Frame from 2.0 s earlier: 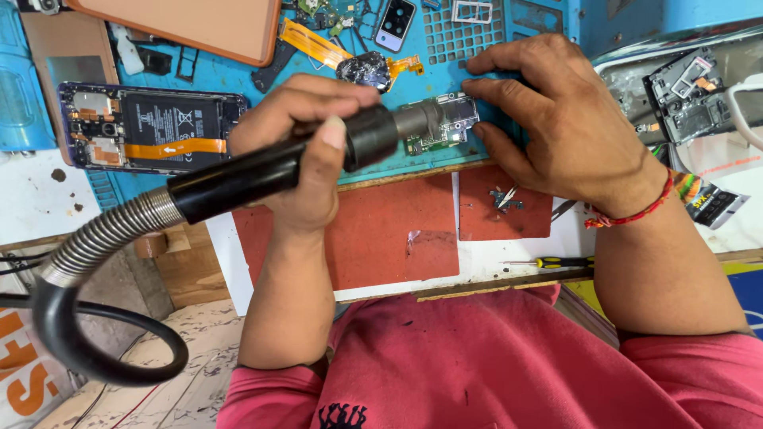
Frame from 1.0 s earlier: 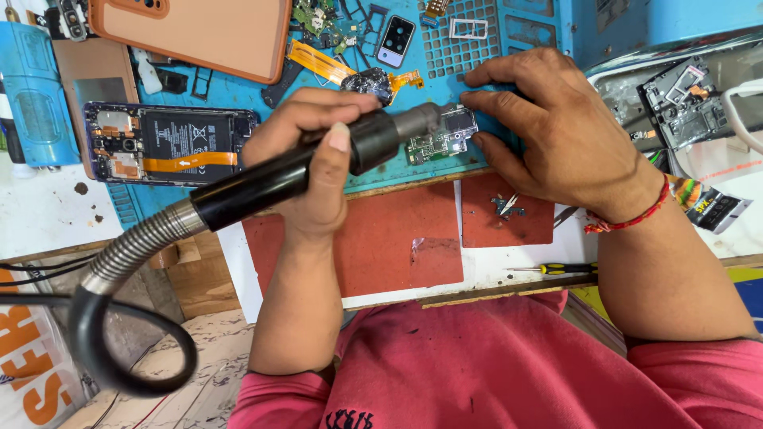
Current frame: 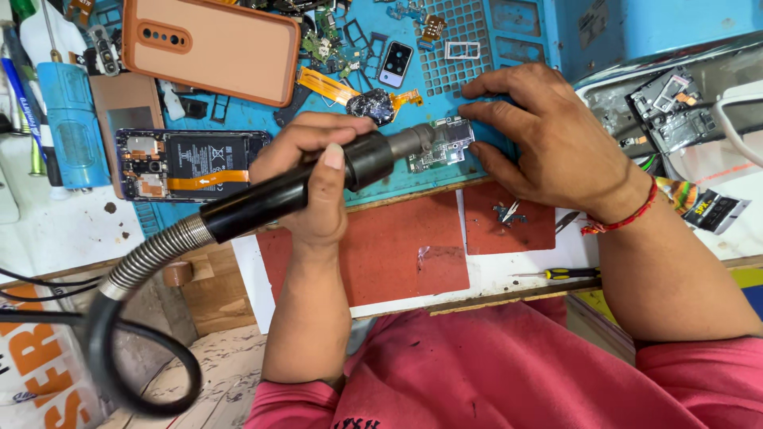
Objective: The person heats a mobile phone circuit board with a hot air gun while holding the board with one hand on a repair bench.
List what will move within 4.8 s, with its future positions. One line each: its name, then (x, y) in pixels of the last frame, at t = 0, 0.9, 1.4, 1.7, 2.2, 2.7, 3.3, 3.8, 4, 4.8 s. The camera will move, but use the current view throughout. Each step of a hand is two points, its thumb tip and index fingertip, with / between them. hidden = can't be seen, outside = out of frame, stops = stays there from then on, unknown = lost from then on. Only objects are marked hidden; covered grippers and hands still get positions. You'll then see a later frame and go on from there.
black hot air gun with hose: (308, 184) (323, 195) (323, 192) (327, 192) (326, 196) (327, 181) (323, 191) (316, 182) (320, 181) (323, 180)
left hand: (334, 148)/(344, 138) (361, 167)/(363, 152) (359, 166)/(364, 153) (358, 162)/(363, 149) (360, 163)/(363, 147) (362, 154)/(366, 136) (357, 162)/(362, 144) (346, 152)/(353, 139) (356, 155)/(361, 143) (350, 150)/(354, 136)

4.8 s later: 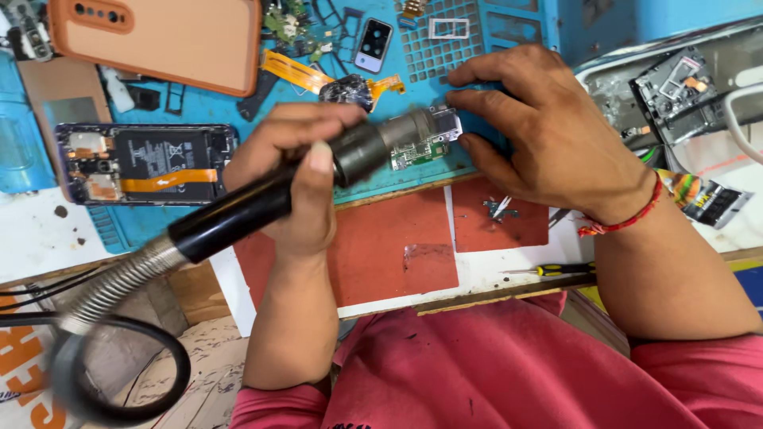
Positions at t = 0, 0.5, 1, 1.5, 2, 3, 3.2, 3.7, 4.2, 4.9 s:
black hot air gun with hose: (296, 188) (296, 196) (294, 203) (288, 202) (270, 199) (286, 193) (294, 200) (306, 208) (302, 211) (287, 203)
left hand: (325, 154)/(330, 134) (330, 162)/(335, 141) (326, 162)/(332, 141) (319, 162)/(326, 144) (308, 159)/(316, 139) (327, 158)/(331, 139) (331, 163)/(337, 139) (340, 166)/(342, 146) (331, 174)/(338, 148) (324, 164)/(328, 144)

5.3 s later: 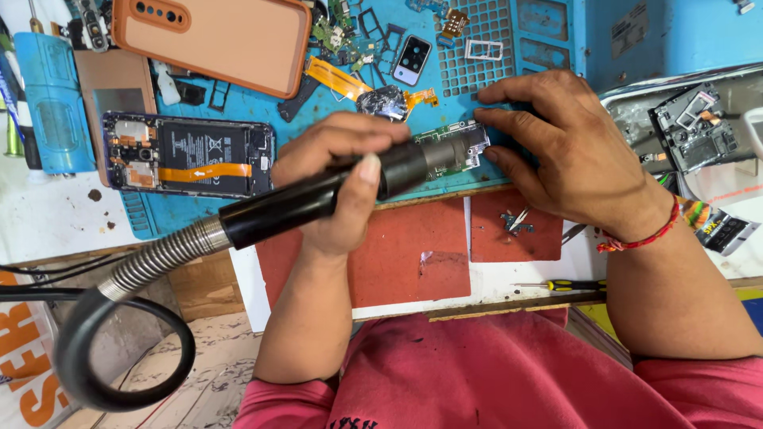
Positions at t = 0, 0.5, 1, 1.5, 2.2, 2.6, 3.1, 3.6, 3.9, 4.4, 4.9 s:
black hot air gun with hose: (334, 191) (348, 200) (342, 203) (340, 192) (331, 189) (327, 197) (321, 200) (326, 191) (323, 192) (321, 195) (314, 185)
left hand: (374, 160)/(374, 143) (387, 168)/(389, 150) (383, 167)/(384, 149) (382, 159)/(381, 142) (369, 159)/(373, 142) (364, 166)/(368, 148) (362, 170)/(367, 151) (370, 159)/(373, 145) (363, 159)/(368, 144) (363, 162)/(364, 144) (355, 158)/(360, 141)
right hand: (489, 155)/(480, 117) (491, 157)/(478, 117) (488, 156)/(478, 118) (488, 155)/(479, 117) (492, 157)/(482, 119) (490, 171)/(475, 115) (488, 169)/(483, 114) (482, 172)/(480, 113) (493, 155)/(480, 113) stops

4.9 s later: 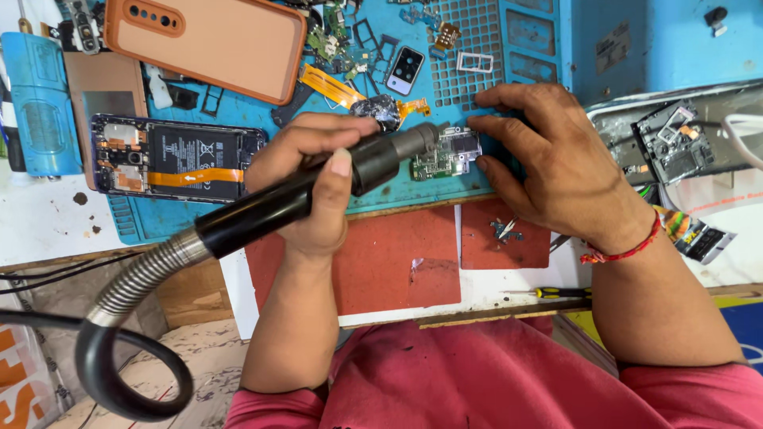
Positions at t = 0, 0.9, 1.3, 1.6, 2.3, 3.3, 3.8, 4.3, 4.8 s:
black hot air gun with hose: (310, 188) (327, 203) (305, 186) (309, 191) (328, 199) (319, 193) (328, 194) (328, 198) (336, 202)
left hand: (352, 162)/(356, 145) (363, 167)/(364, 150) (341, 153)/(352, 141) (347, 159)/(356, 145) (374, 167)/(372, 147) (360, 163)/(362, 141) (371, 164)/(370, 139) (367, 165)/(369, 145) (381, 175)/(377, 156)

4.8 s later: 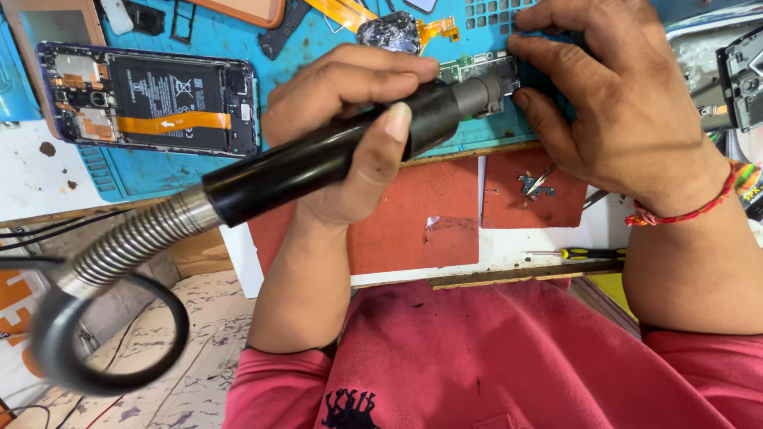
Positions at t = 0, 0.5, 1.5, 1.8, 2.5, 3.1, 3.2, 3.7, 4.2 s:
black hot air gun with hose: (346, 150) (324, 146) (320, 148) (317, 143) (314, 146) (333, 152) (322, 139) (314, 132) (325, 131)
left hand: (403, 115)/(397, 91) (369, 100)/(375, 79) (373, 106)/(378, 83) (371, 100)/(376, 78) (372, 100)/(376, 82) (391, 113)/(393, 89) (383, 104)/(382, 85) (372, 94)/(376, 76) (374, 96)/(378, 78)
right hand: (532, 97)/(524, 54) (530, 103)/(524, 53) (512, 117)/(511, 53) (513, 117)/(510, 50) (514, 111)/(509, 41) (513, 113)/(509, 43) (516, 112)/(511, 43) (512, 110)/(507, 38) (515, 114)/(512, 44)

